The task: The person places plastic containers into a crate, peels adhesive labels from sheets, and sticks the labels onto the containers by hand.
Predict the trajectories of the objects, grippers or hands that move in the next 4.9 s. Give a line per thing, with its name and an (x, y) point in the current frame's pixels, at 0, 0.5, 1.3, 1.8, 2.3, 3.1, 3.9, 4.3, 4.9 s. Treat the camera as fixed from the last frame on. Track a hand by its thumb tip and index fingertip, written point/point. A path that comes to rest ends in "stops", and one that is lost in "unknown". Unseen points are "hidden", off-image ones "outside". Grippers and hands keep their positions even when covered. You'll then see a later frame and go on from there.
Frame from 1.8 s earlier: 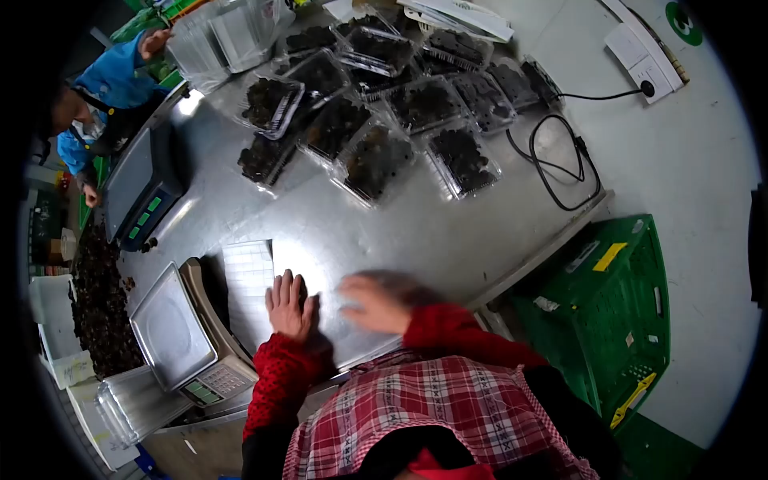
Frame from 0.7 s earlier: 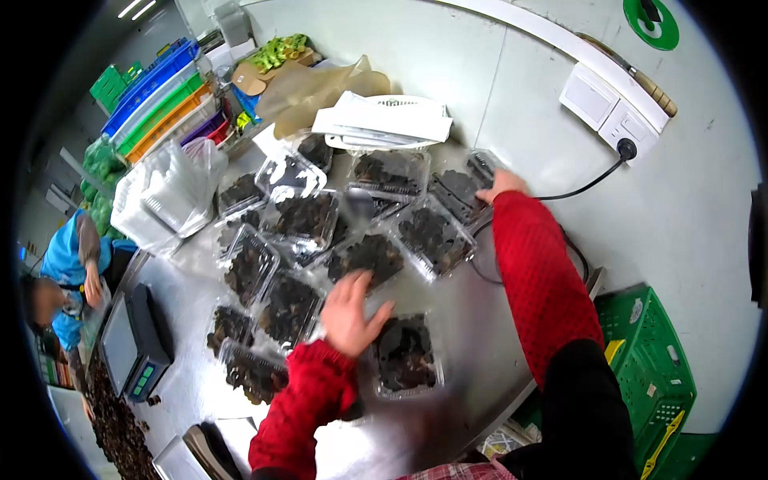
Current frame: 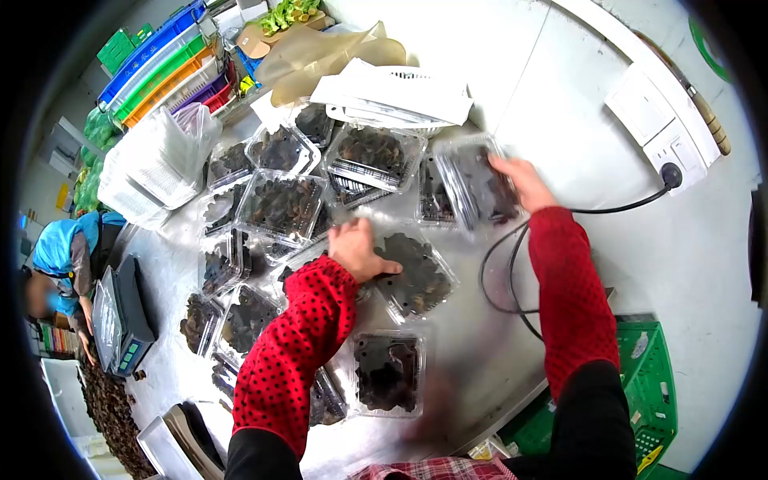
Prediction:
clear container of dark fungus: (388, 372) (388, 372) outside outside outside (611, 398) stops
clear container of dark fungus: (412, 275) (388, 336) (386, 437) outside outside (620, 417) stops
clear container of dark fungus: (478, 182) (443, 265) (423, 413) outside outside (623, 432) hidden hidden hidden
clear container of dark fungus: hidden (363, 323) (348, 462) (325, 470) outside (601, 365) hidden hidden hidden
clear container of dark fungus: (300, 266) (300, 266) (300, 266) (300, 266) (300, 266) (300, 266) (300, 266) (328, 292) (348, 423)
clear container of dark fungus: (226, 382) (226, 382) (226, 382) (226, 382) (226, 382) (226, 382) (226, 382) (243, 385) (188, 349)
left hand: (398, 271)/(364, 235) (345, 350)/(339, 327) (336, 454)/(308, 430) (289, 476)/(301, 466) outside (605, 365)/(598, 346) outside (216, 404)/(210, 408) (160, 334)/(155, 332)
right hand: (492, 157)/(489, 171) (435, 262)/(423, 235) (433, 438)/(414, 384) (354, 479)/(354, 464) outside/(641, 476) (630, 429)/(633, 432) (570, 431)/(580, 404) (311, 315)/(329, 264) (339, 445)/(344, 424)

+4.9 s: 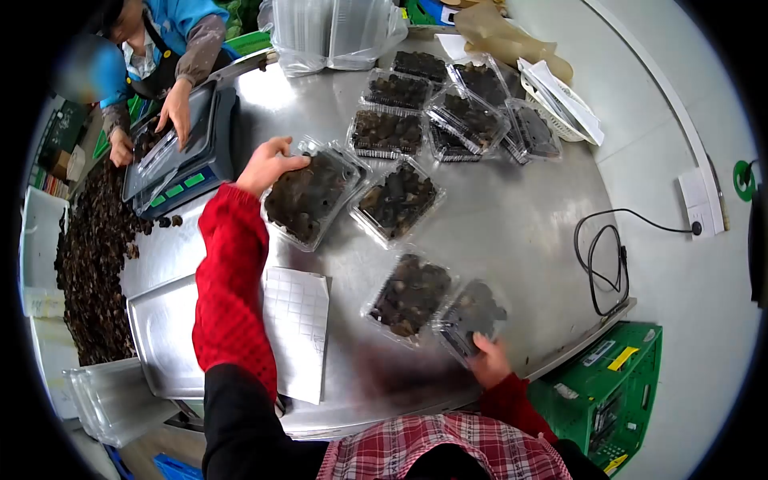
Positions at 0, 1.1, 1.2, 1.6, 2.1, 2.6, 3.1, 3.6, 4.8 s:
clear container of dark fungus: (410, 295) (479, 352) (479, 347) (609, 404) (576, 441) (582, 438) stops
clear container of dark fungus: (470, 322) (515, 360) (515, 355) (630, 420) (588, 450) (568, 461) (577, 456) stops
clear container of dark fungus: (306, 198) (416, 326) (427, 325) (614, 386) (596, 415) (578, 386) (590, 396) stops
clear container of dark fungus: (340, 175) (418, 344) (416, 343) (604, 390) (572, 420) (583, 412) stops
strip of product labels: hidden hidden hidden hidden hidden hidden (520, 414) (510, 412) (559, 451)
left hand: (303, 160)/(287, 158) (409, 311)/(412, 311) (423, 315)/(426, 319) (642, 388)/(635, 383) (610, 405)/(605, 401) (588, 380)/(593, 362) (555, 434)/(544, 430) (504, 397)/(504, 395) (538, 453)/(541, 450)
right hand: (477, 336)/(474, 320) (524, 371)/(514, 342) (524, 367)/(512, 346) (629, 440)/(630, 408) (595, 453)/(589, 448) (576, 460)/(567, 461) (599, 442)/(603, 438) (605, 410)/(609, 402) (555, 409)/(547, 397)

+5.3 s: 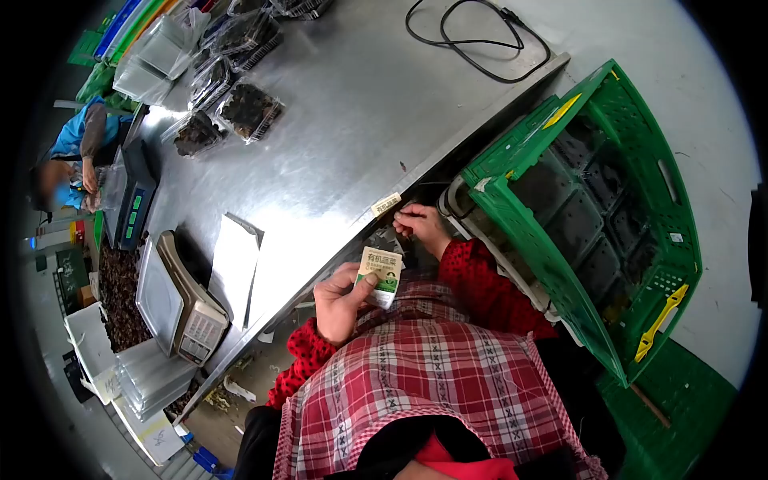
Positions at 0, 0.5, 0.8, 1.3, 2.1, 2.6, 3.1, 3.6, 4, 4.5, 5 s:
green crate with yellow latches: (588, 218) (588, 218) (588, 218) (588, 218) (588, 218) (588, 218) (600, 206) (594, 196) (589, 193) (625, 210) (620, 218)
strip of product labels: (379, 276) (375, 285) (359, 273) (389, 269) (472, 264) (470, 240) (580, 238) (568, 212) hidden hidden hidden
green and cream product label: (386, 205) (386, 205) (386, 205) (394, 219) (551, 182) (537, 180) stops
left hand: (371, 278)/(377, 277) (367, 280)/(371, 281) (354, 258)/(360, 260) (387, 261)/(387, 264) (458, 262)/(459, 263) (455, 243)/(456, 244) (551, 251)/(556, 243) (549, 240)/(543, 233) (554, 247)/(549, 240) (585, 251)/(579, 249) (593, 270)/(584, 266)
right hand: (397, 215)/(394, 216) (398, 206)/(392, 207) (421, 243)/(416, 247) (394, 219)/(397, 215) (559, 177)/(561, 182) (537, 178)/(542, 185) (563, 105)/(575, 106) (534, 143)/(541, 147) (535, 147)/(542, 149) (537, 154)/(525, 143) (532, 131)/(522, 112)

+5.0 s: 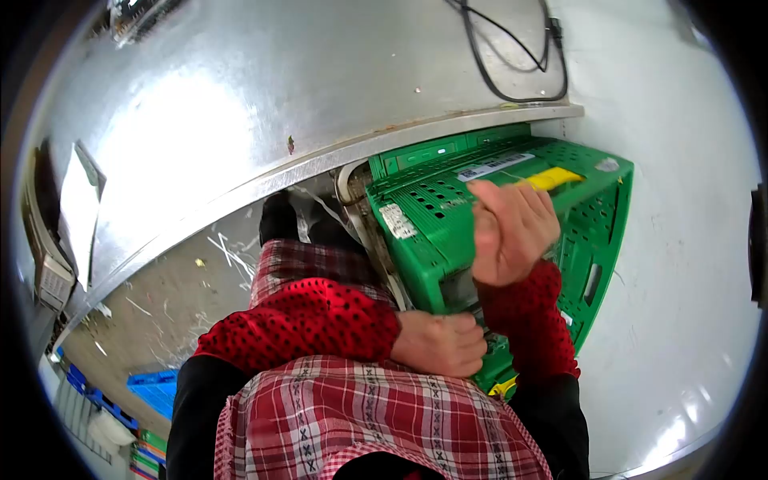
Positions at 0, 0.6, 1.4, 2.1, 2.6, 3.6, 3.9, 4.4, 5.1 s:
green crate with yellow latches: (504, 258) (479, 244) stops
strip of product labels: hidden (456, 338) (430, 330) (448, 348) (473, 328) (454, 340) (474, 344) (478, 362) (490, 341)
green and cream product label: hidden (454, 329) (461, 255) (481, 275) stops
green and cream product label: hidden hidden (413, 304) (441, 333) (453, 286) (487, 320) stops
green and cream product label: hidden hidden hidden hidden hidden (545, 353) (466, 319) (496, 352) (496, 352)
green and cream product label: hidden hidden hidden hidden hidden (487, 357) (506, 363) (508, 385) (513, 287)
left hand: (461, 357)/(454, 354) (440, 345)/(454, 344) (420, 348)/(424, 337) (447, 352)/(454, 345) (453, 352)/(461, 342) (439, 350)/(443, 343) (461, 351)/(471, 345) (472, 363)/(486, 363) (474, 354)/(483, 347)
right hand: (477, 211)/(480, 180) (459, 352)/(471, 331) (467, 259)/(477, 256) (476, 365)/(487, 360) (462, 295)/(475, 287) (552, 347)/(555, 346) (462, 316)/(472, 312) (477, 370)/(484, 361) (518, 287)/(534, 284)

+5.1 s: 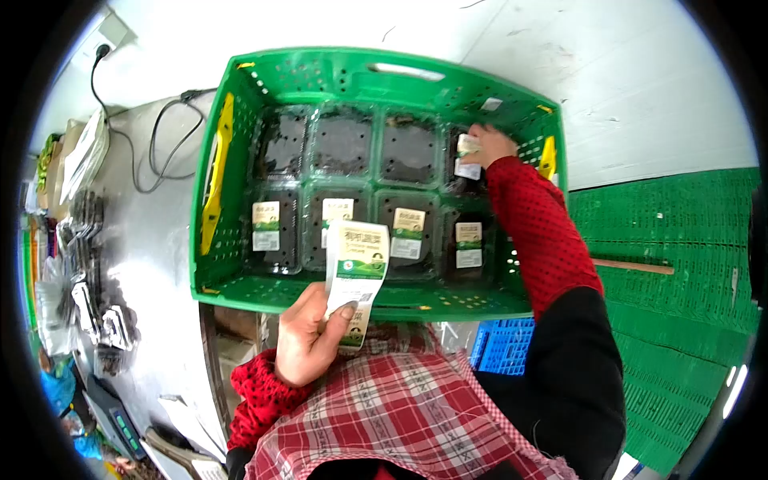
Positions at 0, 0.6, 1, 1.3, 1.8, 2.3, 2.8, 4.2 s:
strip of product labels: (355, 276) (334, 294) (347, 294) (334, 286) (323, 303) (284, 286) (287, 298) (235, 341)
green and cream product label: (468, 157) (450, 164) (450, 164) (450, 164) (450, 164) hidden hidden hidden
green and cream product label: (359, 264) (330, 287) (422, 141) (413, 145) (387, 139) (387, 139) hidden hidden
green and cream product label: hidden hidden (347, 278) (329, 270) (280, 266) (269, 142) (269, 142) hidden
green and cream product label: hidden hidden hidden hidden hidden (281, 270) (258, 137) hidden
left hand: (347, 309)/(351, 292) (345, 290)/(339, 276) (341, 321)/(343, 311) (327, 313)/(328, 297) (326, 321)/(321, 316) (286, 316)/(281, 301) (292, 321)/(291, 322) (207, 385)/(209, 383)
right hand: (467, 152)/(474, 128) (354, 271)/(340, 251) (415, 137)/(422, 125) (400, 151)/(419, 113) (309, 234)/(308, 227) (301, 199)/(290, 163) (262, 117)/(265, 106) (195, 341)/(187, 335)

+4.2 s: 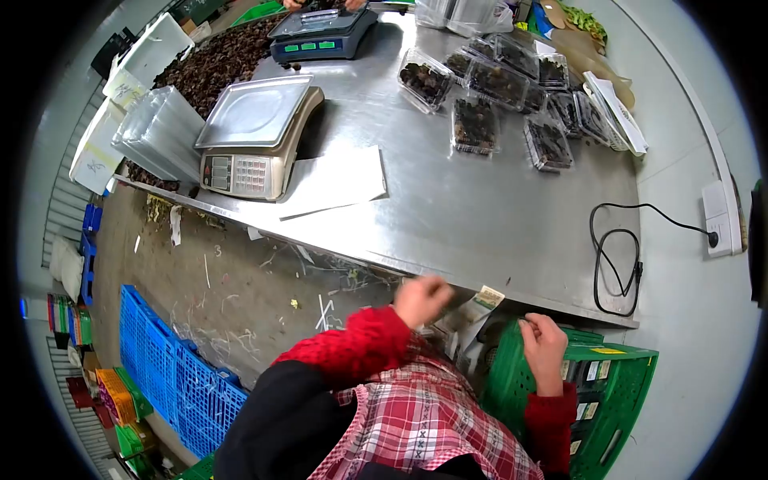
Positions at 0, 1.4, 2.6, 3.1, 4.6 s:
sheet of small green stickers: hidden (380, 198) (437, 145) (496, 220) (618, 416)
stack of white-backed sticker sheets: (334, 182) (330, 199) (372, 168) (357, 180) hidden
left hand: (449, 289)/(443, 284) (333, 246)/(336, 242) (377, 226)/(361, 202) (417, 217)/(399, 174) (621, 390)/(627, 388)
right hand: (523, 324)/(529, 316) (404, 226)/(406, 225) (473, 158)/(474, 155) (526, 239)/(520, 231) (631, 407)/(653, 395)

